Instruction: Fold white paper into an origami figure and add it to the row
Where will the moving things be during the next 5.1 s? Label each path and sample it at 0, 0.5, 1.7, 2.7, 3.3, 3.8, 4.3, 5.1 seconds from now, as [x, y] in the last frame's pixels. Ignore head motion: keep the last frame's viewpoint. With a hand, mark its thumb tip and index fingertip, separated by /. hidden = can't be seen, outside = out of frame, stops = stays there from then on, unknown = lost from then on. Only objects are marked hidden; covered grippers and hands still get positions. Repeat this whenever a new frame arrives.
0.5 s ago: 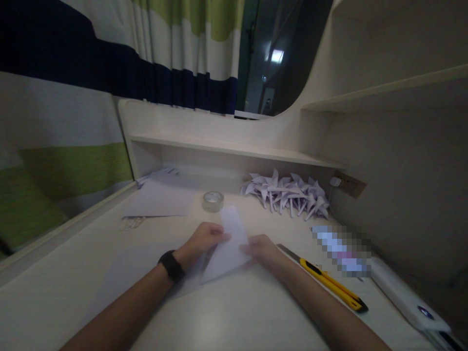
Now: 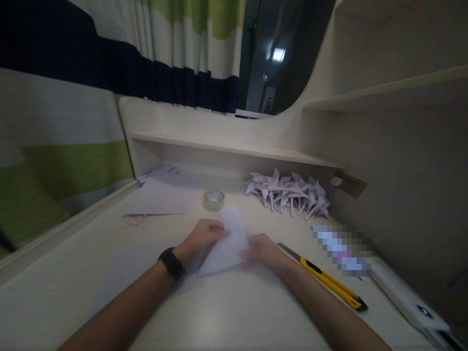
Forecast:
folded white paper: [228, 246] [228, 255] [226, 250] [229, 266] [230, 268] [229, 271] [229, 275] [229, 276]
right hand: [241, 257]/[238, 254] [242, 248]/[241, 258] [242, 267]/[235, 257] [241, 242]/[242, 251] [244, 236]/[247, 248] [246, 235]/[250, 246] [246, 234]/[250, 244] [248, 230]/[251, 243]

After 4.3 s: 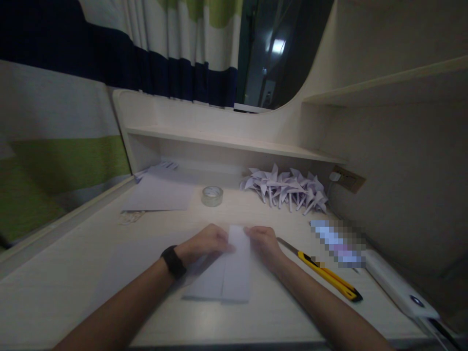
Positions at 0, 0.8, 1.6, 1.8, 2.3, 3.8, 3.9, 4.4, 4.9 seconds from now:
folded white paper: [227, 269] [227, 270] [227, 269] [228, 270] [228, 269] [232, 280] [232, 278] [223, 259] [219, 232]
left hand: [236, 251]/[223, 253] [236, 251]/[222, 252] [235, 250]/[224, 253] [235, 252]/[223, 254] [236, 251]/[224, 253] [235, 233]/[227, 242] [233, 231]/[226, 240] [220, 220]/[213, 225] [207, 206]/[204, 210]
right hand: [245, 229]/[248, 238] [246, 225]/[249, 238] [247, 224]/[251, 239] [248, 223]/[252, 238] [256, 218]/[251, 232] [236, 246]/[237, 250] [237, 246]/[238, 251] [240, 247]/[240, 250] [252, 228]/[249, 226]

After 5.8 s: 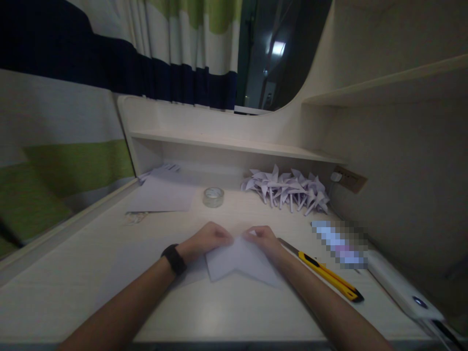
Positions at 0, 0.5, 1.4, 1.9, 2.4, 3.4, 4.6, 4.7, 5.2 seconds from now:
folded white paper: [241, 257] [251, 252] [241, 250] [247, 272] [243, 268] [247, 258] [239, 244] [239, 247] [234, 237]
left hand: [236, 242]/[232, 248] [234, 241]/[231, 247] [231, 233]/[227, 242] [236, 250]/[230, 257] [231, 244]/[227, 251] [230, 242]/[224, 252] [230, 232]/[221, 242] [231, 235]/[222, 245] [228, 232]/[224, 232]
right hand: [243, 235]/[243, 239] [251, 228]/[257, 234] [247, 232]/[247, 232] [245, 253]/[245, 254] [253, 248]/[255, 253] [249, 238]/[251, 244] [250, 230]/[246, 221] [249, 233]/[245, 223] [271, 209]/[255, 214]

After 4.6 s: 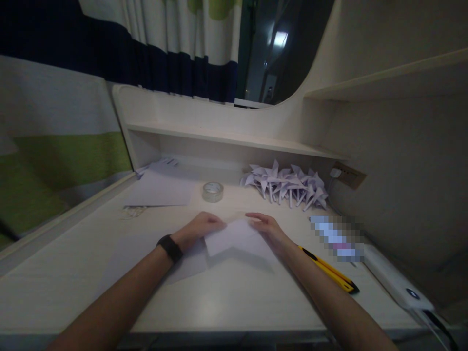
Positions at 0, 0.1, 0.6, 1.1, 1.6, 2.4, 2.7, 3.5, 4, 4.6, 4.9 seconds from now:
folded white paper: [238, 238] [238, 241] [234, 232] [233, 215] [233, 224] [240, 236] [239, 240] [241, 241] [243, 244] stops
yellow utility knife: [323, 266] [323, 266] [323, 266] [323, 266] [323, 266] [323, 266] [323, 266] [299, 253] [271, 250] [269, 258] [267, 262]
left hand: [229, 226]/[221, 236] [230, 229]/[222, 239] [228, 226]/[223, 226] [229, 228]/[233, 215] [228, 225]/[222, 210] [238, 244]/[241, 228] [242, 248]/[248, 227] [244, 255]/[250, 234] [244, 254]/[252, 239] [245, 255]/[254, 244] [244, 255]/[254, 246]
right hand: [250, 224]/[246, 216] [248, 228]/[244, 218] [270, 204]/[254, 209] [244, 231]/[242, 227] [246, 228]/[247, 229] [252, 232]/[249, 225] [255, 239]/[252, 227] [297, 254]/[291, 246] [273, 253]/[265, 247] [268, 260]/[263, 254] [268, 262]/[261, 256]

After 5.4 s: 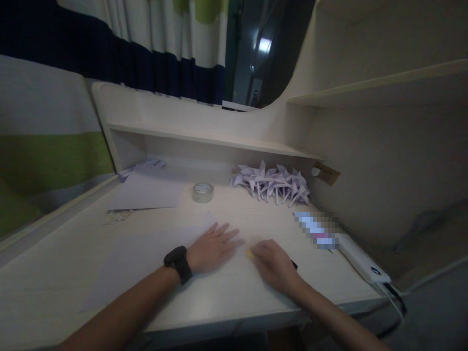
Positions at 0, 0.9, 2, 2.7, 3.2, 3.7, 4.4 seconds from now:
folded white paper: [231, 242] hidden [231, 243] [239, 248] [246, 250] stops
yellow utility knife: [255, 255] [255, 258] [258, 257] [270, 259] [275, 260] [274, 260] [270, 258]
right hand: [255, 258]/[249, 253] [256, 262]/[249, 259] [259, 260]/[251, 256] [269, 262]/[263, 259] [271, 259]/[267, 257] [269, 259]/[266, 258] [266, 258]/[259, 255]

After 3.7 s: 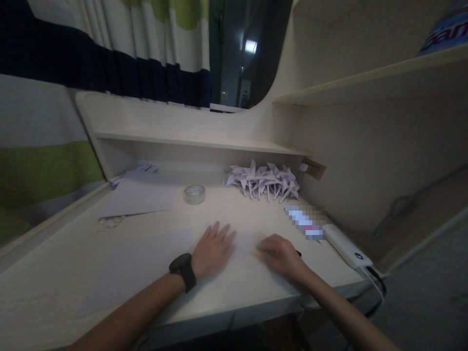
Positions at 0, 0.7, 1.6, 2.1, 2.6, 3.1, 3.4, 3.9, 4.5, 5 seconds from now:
yellow utility knife: [261, 253] [258, 252] [256, 254] [251, 253] [243, 255] [242, 257] [236, 257] [235, 271] [277, 254] [281, 244]
left hand: [234, 247]/[236, 233] [235, 250]/[237, 234] [229, 248]/[236, 236] [228, 250]/[235, 236] [227, 250]/[235, 237] [227, 250]/[235, 236] [228, 250]/[236, 237] [227, 248]/[234, 237] [233, 256]/[234, 248] [221, 243]/[227, 243]
right hand: [259, 253]/[257, 253] [256, 253]/[250, 251] [258, 255]/[251, 254] [253, 253]/[246, 252] [244, 255]/[236, 253] [246, 257]/[237, 256] [238, 258]/[229, 256] [241, 271]/[234, 274] [277, 256]/[273, 253] [280, 246]/[274, 242]

